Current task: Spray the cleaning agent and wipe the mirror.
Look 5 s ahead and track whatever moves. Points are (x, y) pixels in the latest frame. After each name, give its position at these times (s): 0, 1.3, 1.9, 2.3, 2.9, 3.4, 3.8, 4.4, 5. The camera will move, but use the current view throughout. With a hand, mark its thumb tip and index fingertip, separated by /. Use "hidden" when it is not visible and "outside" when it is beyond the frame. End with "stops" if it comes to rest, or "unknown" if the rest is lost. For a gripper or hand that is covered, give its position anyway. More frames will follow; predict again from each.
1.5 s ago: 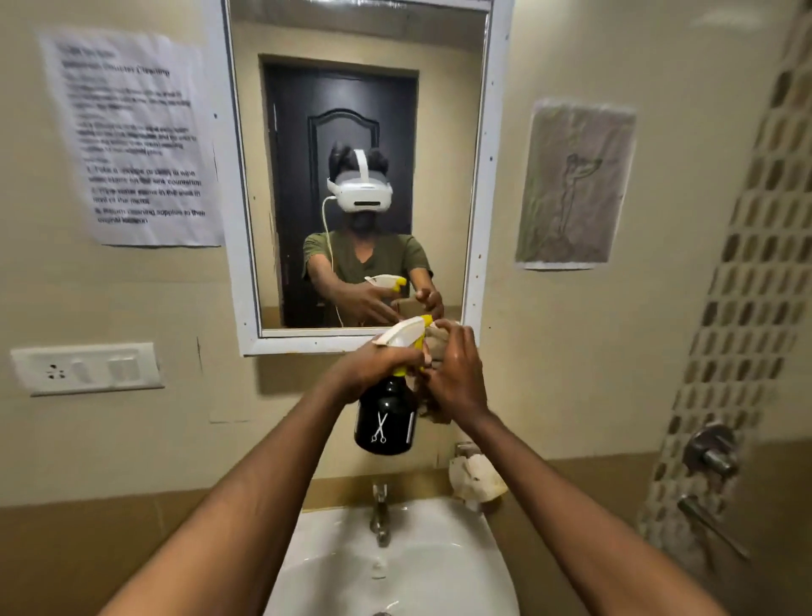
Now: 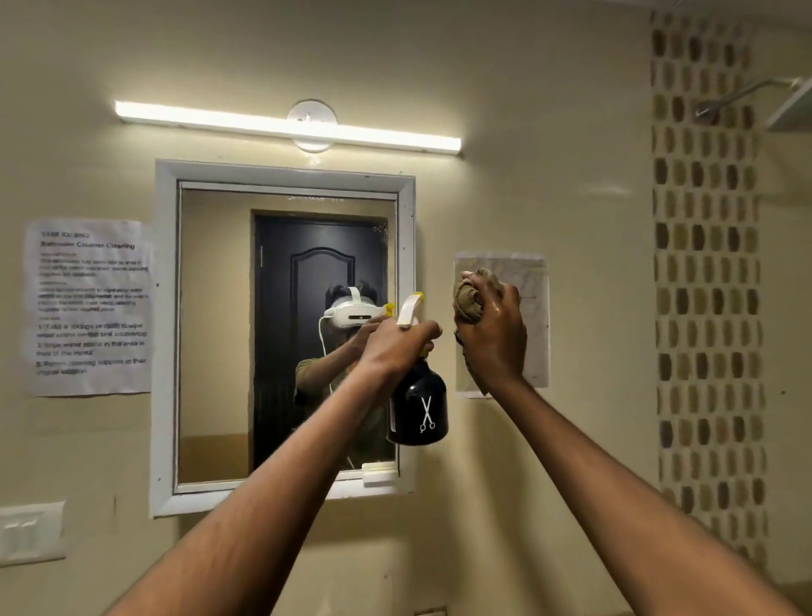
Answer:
black spray bottle with scissors logo: (417, 385) (406, 285) (405, 281) (399, 295) (391, 323) (396, 310) (394, 338) (395, 356) (398, 359)
brown patterned cloth: (472, 300) (463, 226) (450, 206) (421, 178) (412, 227) (414, 194) (415, 241) (414, 234) (411, 231)
left hand: (442, 327)/(437, 338) (425, 238)/(423, 249) (418, 233)/(417, 243) (418, 246)/(415, 256) (417, 275)/(415, 283) (416, 261)/(410, 272) (420, 286)/(412, 296) (414, 307)/(414, 311) (416, 310)/(413, 315)
right hand: (462, 321)/(465, 275) (452, 243)/(460, 207) (440, 224)/(445, 186) (423, 194)/(420, 154) (421, 241)/(399, 216) (423, 211)/(405, 187) (422, 258)/(400, 234) (419, 246)/(404, 225) (417, 243)/(404, 219)

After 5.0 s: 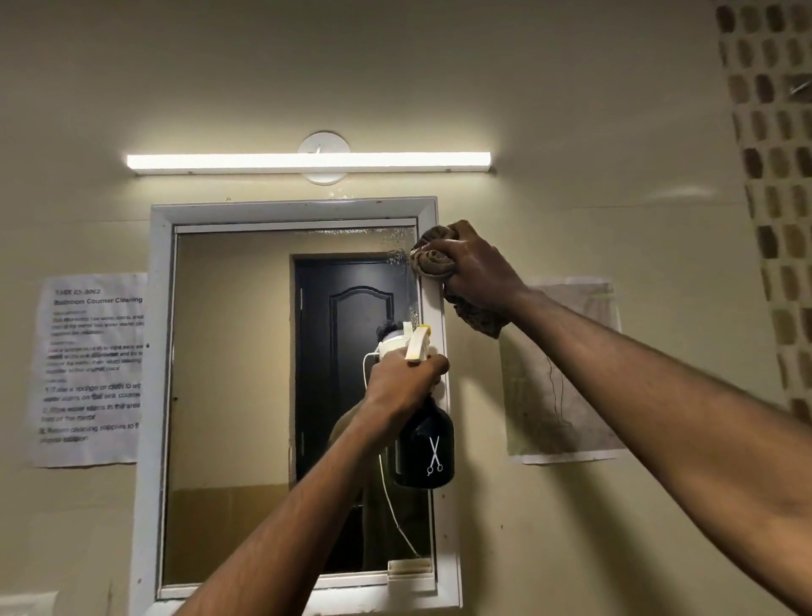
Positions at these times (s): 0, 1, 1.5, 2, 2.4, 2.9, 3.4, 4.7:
black spray bottle with scissors logo: (424, 425) (415, 499) (437, 540) (430, 581) (436, 604) outside outside outside
brown patterned cloth: (436, 259) (440, 317) (445, 370) (441, 342) (451, 412) (450, 443) (453, 475) outside
left hand: (445, 358)/(441, 365) (447, 425)/(443, 421) (468, 456)/(464, 471) (454, 497)/(456, 505) (466, 512)/(462, 526) (463, 603)/(452, 615) outside outside
right hand: (444, 273)/(427, 246) (452, 329)/(428, 303) (452, 387)/(427, 355) (447, 355)/(426, 327) (457, 431)/(429, 401) (450, 462)/(430, 426) (448, 495)/(430, 461) (441, 607)/(423, 605)

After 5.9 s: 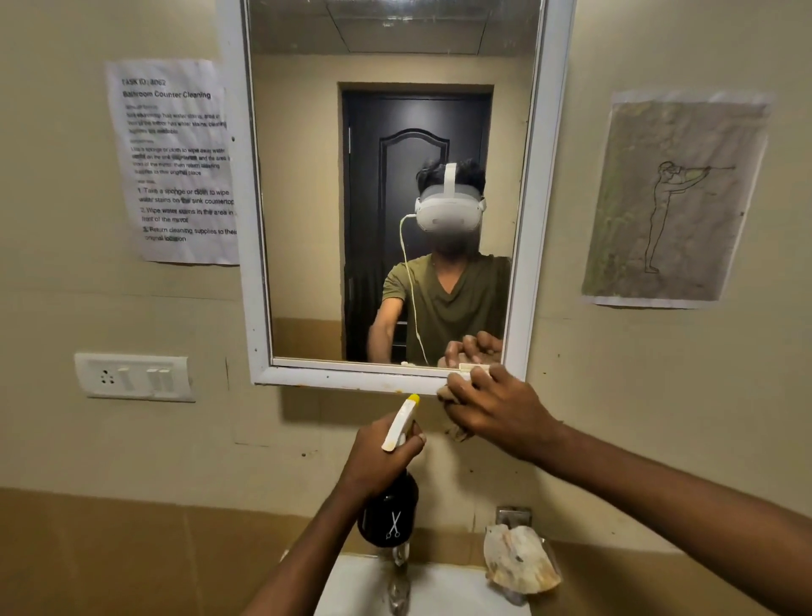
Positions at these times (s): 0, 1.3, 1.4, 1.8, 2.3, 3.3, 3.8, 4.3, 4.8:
black spray bottle with scissors logo: (390, 493) (345, 492) (336, 497) (305, 496) (285, 490) (256, 498) (237, 489) (201, 493) (165, 442)
brown patterned cloth: (457, 409) (446, 405) (437, 403) (403, 405) (380, 405) (376, 398) (286, 394) (262, 386) (258, 381)
left hand: (421, 437)/(416, 444) (377, 436)/(374, 442) (370, 441)/(368, 446) (336, 442)/(332, 454) (322, 434)/(320, 441) (291, 441)/(290, 450) (267, 433)/(267, 439) (234, 434)/(238, 440) (213, 401)/(213, 408)
right hand: (466, 392)/(453, 392) (456, 398)/(443, 390) (447, 399)/(432, 388) (404, 397)/(389, 387) (387, 398)/(369, 388) (380, 397)/(364, 388) (303, 393)/(290, 377) (278, 381)/(268, 366) (266, 376)/(251, 368)

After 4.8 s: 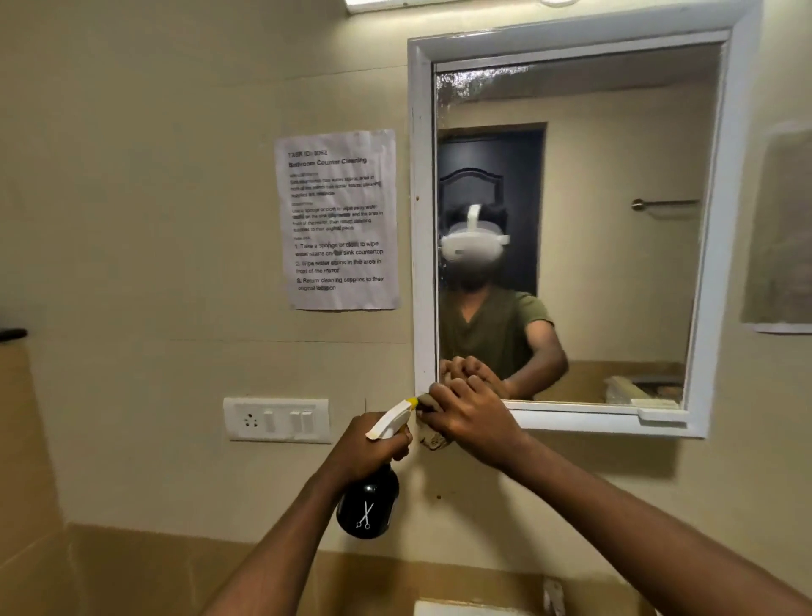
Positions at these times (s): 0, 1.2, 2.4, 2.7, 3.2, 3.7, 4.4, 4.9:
black spray bottle with scissors logo: (369, 486) (358, 460) (350, 368) (362, 361) (361, 332) (356, 288) (354, 269) (374, 240)
brown patterned cloth: (431, 423) (426, 441) (411, 353) (417, 365) (416, 338) (416, 279) (416, 234) (420, 236)
left hand: (406, 444)/(406, 452) (391, 413)/(390, 423) (387, 324)/(390, 335) (395, 316)/(397, 329) (388, 284)/(392, 297) (391, 239)/(394, 251) (381, 216)/(385, 228) (397, 181)/(401, 197)
right hand: (437, 418)/(423, 410) (428, 434)/(415, 427) (414, 340)/(408, 330) (417, 352)/(408, 348) (422, 338)/(408, 324) (420, 296)/(408, 267) (422, 256)/(405, 223) (420, 258)/(405, 223)

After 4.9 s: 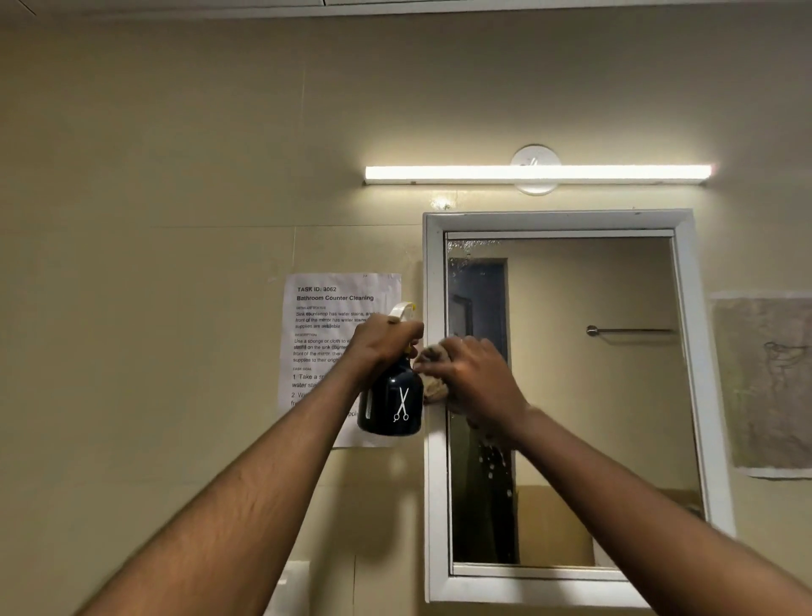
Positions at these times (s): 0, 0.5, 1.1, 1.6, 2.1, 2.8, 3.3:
black spray bottle with scissors logo: (392, 384) (386, 365) (381, 332) (389, 341) (393, 321) (394, 279) (388, 253)
brown patterned cloth: (433, 377) (430, 368) (426, 271) (432, 357) (433, 325) (435, 285) (423, 231)
left hand: (418, 330)/(420, 343) (424, 317)/(421, 328) (408, 277)/(411, 293) (419, 292)/(419, 302) (420, 272)/(421, 281) (425, 239)/(427, 243) (412, 206)/(414, 217)
right hand: (432, 399)/(419, 364) (435, 387)/(420, 353) (424, 280)/(417, 260) (428, 383)/(418, 349) (427, 347)/(418, 315) (427, 296)/(416, 274) (420, 232)/(420, 221)

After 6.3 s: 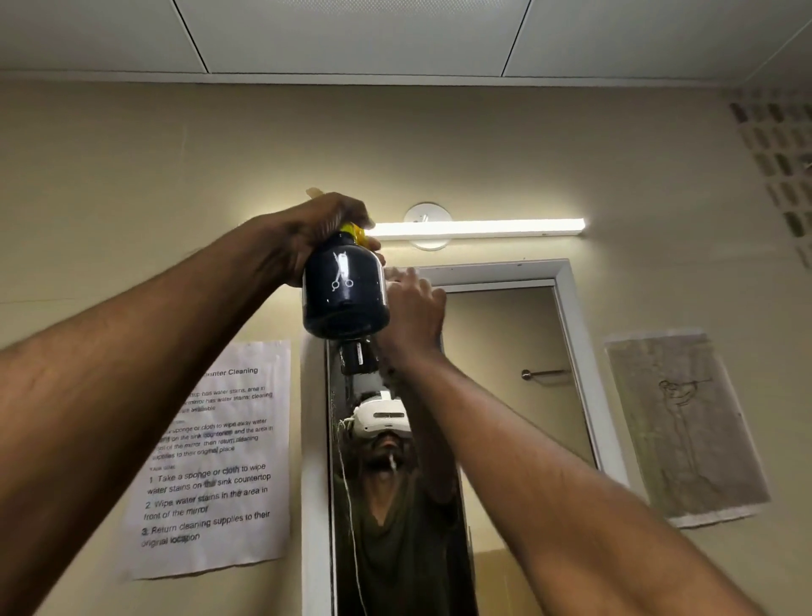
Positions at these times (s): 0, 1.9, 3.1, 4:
black spray bottle with scissors logo: (344, 273) (504, 298) (220, 340) (517, 496)
brown patterned cloth: (392, 277) (551, 300) (313, 329) (580, 458)
left hand: (378, 232)/(379, 247) (547, 261)/(532, 273) (269, 281)/(270, 298) (551, 396)/(528, 420)
right hand: (377, 296)/(387, 281) (563, 267)/(574, 261) (295, 282)/(295, 277) (562, 423)/(555, 410)

